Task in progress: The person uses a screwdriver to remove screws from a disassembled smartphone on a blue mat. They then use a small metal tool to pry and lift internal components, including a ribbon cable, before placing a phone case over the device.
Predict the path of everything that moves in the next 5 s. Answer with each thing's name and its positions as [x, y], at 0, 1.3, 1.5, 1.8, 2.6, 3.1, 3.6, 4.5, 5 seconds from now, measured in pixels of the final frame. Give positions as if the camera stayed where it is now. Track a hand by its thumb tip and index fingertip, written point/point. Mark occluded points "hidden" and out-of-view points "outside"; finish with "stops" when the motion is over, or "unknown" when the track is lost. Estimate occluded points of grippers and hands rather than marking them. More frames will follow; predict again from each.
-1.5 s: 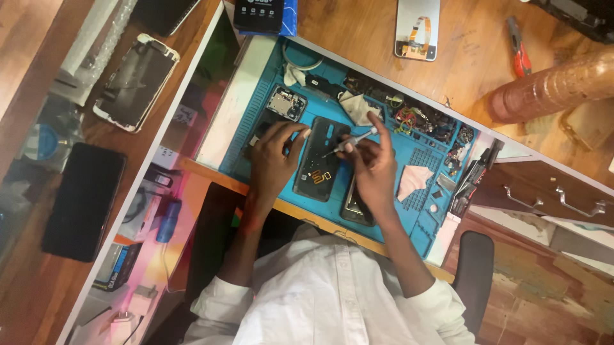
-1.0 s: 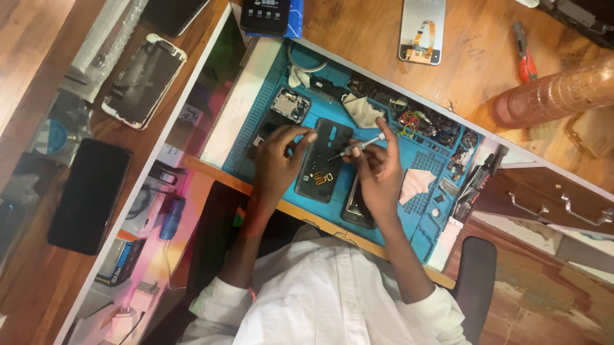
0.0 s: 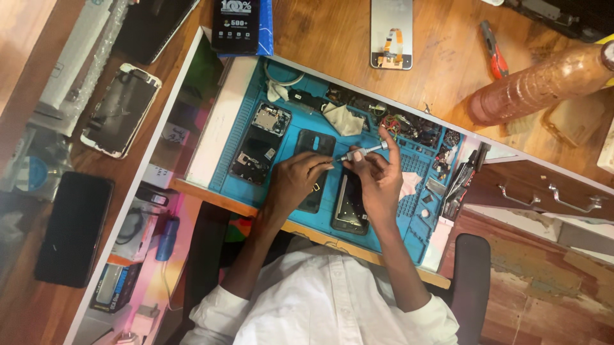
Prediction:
silver-blue precision screwdriver: [363, 152] [366, 152] [366, 152] [367, 153] [378, 151] [383, 153] [387, 159] [378, 163] [376, 166]
right hand: [356, 156]/[381, 128] [360, 156]/[387, 128] [357, 156]/[387, 129] [359, 156]/[389, 128] [371, 155]/[403, 128] [375, 157]/[406, 129] [385, 163]/[409, 134] [384, 167]/[389, 140] [390, 170]/[381, 145]

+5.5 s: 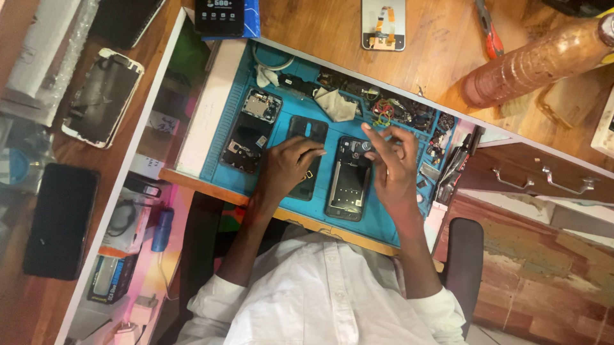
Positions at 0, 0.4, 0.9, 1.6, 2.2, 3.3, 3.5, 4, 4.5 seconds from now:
silver-blue precision screwdriver: [366, 148] [362, 149] [365, 145] [365, 145] [366, 148] [387, 142] [386, 143] [380, 142] [380, 144]
left hand: [322, 153]/[320, 148] [325, 156]/[320, 150] [342, 166]/[340, 158] [345, 165]/[338, 159] [344, 163]/[339, 157] [343, 164]/[337, 157] [344, 163]/[335, 157] [341, 158]/[338, 154] [342, 164]/[332, 161]
right hand: [380, 154]/[366, 128] [374, 154]/[362, 131] [361, 152]/[368, 123] [366, 150]/[373, 121] [362, 154]/[388, 119] [383, 146]/[411, 117] [383, 145]/[408, 117] [387, 153]/[388, 121] [388, 149]/[383, 122]

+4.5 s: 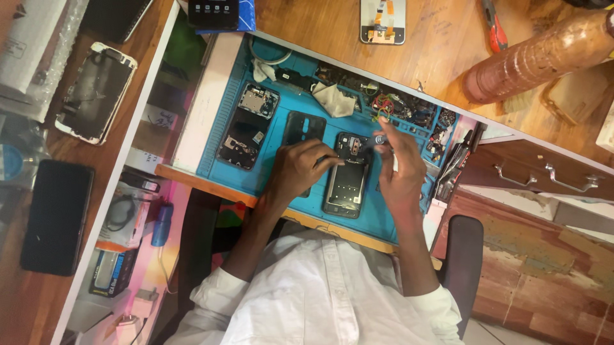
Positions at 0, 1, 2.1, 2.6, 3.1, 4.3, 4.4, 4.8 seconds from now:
left hand: [340, 161]/[331, 159] [333, 153]/[334, 147] [343, 151]/[336, 144] [344, 151]/[344, 148] [346, 152]/[342, 148] [351, 155]/[350, 149] [353, 156]/[351, 149] [351, 151]/[349, 144]
right hand: [387, 146]/[382, 119] [371, 147]/[381, 119] [373, 145]/[384, 121] [375, 150]/[404, 121] [367, 154]/[399, 125] [371, 159]/[402, 131] [369, 160]/[403, 132] [373, 160]/[408, 132]

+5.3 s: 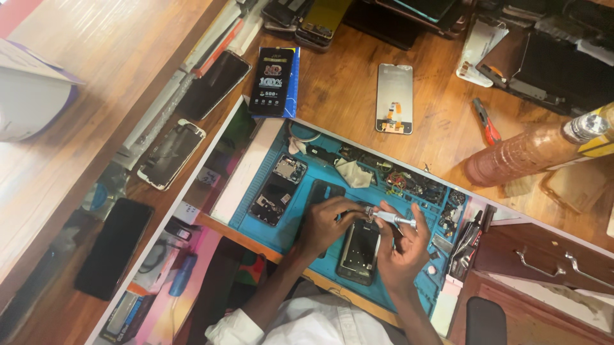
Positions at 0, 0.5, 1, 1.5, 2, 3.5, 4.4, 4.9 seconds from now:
left hand: [360, 213]/[360, 209] [360, 216]/[357, 208] [360, 213]/[358, 208] [361, 215]/[358, 208] [362, 216]/[359, 210] [316, 186]/[320, 187] [306, 185]/[303, 198] [305, 185]/[304, 195]
right hand: [381, 222]/[413, 203] [377, 224]/[408, 203] [375, 223]/[405, 203] [377, 223]/[405, 204] [377, 225]/[403, 205] [384, 220]/[390, 198] [381, 218]/[389, 193] [394, 222]/[384, 197]

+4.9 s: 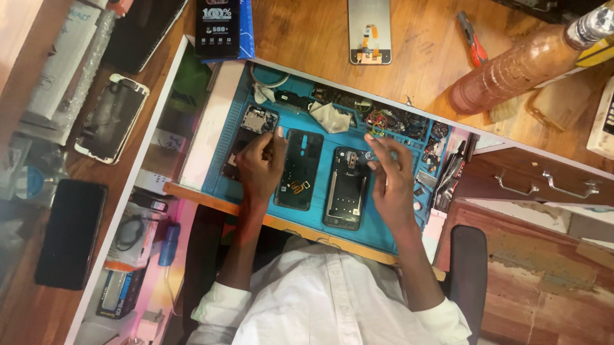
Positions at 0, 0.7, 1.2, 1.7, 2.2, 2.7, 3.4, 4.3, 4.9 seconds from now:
silver-blue precision screwdriver: [369, 156] [364, 155] [365, 154] [343, 151] [308, 157] [334, 152] [346, 150] [352, 149] [379, 143]
left hand: [280, 133]/[281, 145] [279, 131]/[276, 148] [281, 134]/[283, 145] [278, 133]/[280, 146] [277, 134]/[279, 145] [311, 154]/[308, 145] [316, 164]/[314, 155] [313, 160]/[317, 152] [307, 151]/[309, 144]
right hand: [380, 165]/[369, 139] [358, 158]/[363, 134] [374, 161]/[367, 135] [338, 153]/[358, 123] [306, 164]/[318, 128] [331, 158]/[353, 128] [345, 154]/[367, 130] [346, 154]/[374, 128] [374, 144]/[404, 122]

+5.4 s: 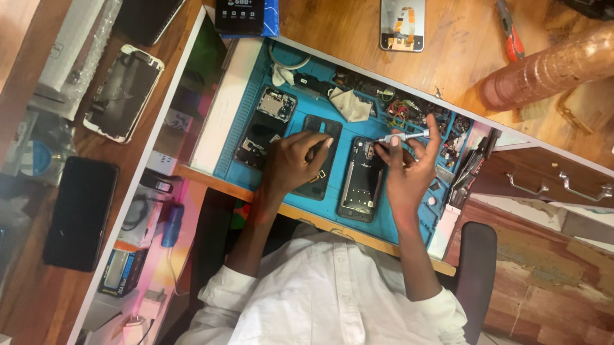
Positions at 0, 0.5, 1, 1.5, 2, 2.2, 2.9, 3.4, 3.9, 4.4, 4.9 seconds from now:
silver-blue precision screwdriver: [401, 137] [397, 138] [377, 139] [371, 135] [377, 136] [376, 137] [373, 138] [382, 138] [384, 139] [389, 135] [392, 133]
left hand: [329, 142]/[327, 139] [329, 142]/[328, 137] [329, 143]/[327, 138] [332, 147]/[328, 141] [329, 144]/[328, 137] [334, 145]/[333, 138] [354, 144]/[352, 138] [353, 144]/[350, 140] [351, 147]/[351, 141] [353, 144]/[351, 139] [349, 140]/[351, 135]
right hand: [395, 139]/[431, 117] [389, 139]/[425, 114] [377, 147]/[381, 118] [378, 144]/[369, 115] [380, 144]/[379, 114] [375, 142]/[378, 114] [379, 144]/[376, 114] [373, 145]/[388, 116] [376, 145]/[396, 113] [381, 142]/[410, 110] [382, 140]/[426, 112]

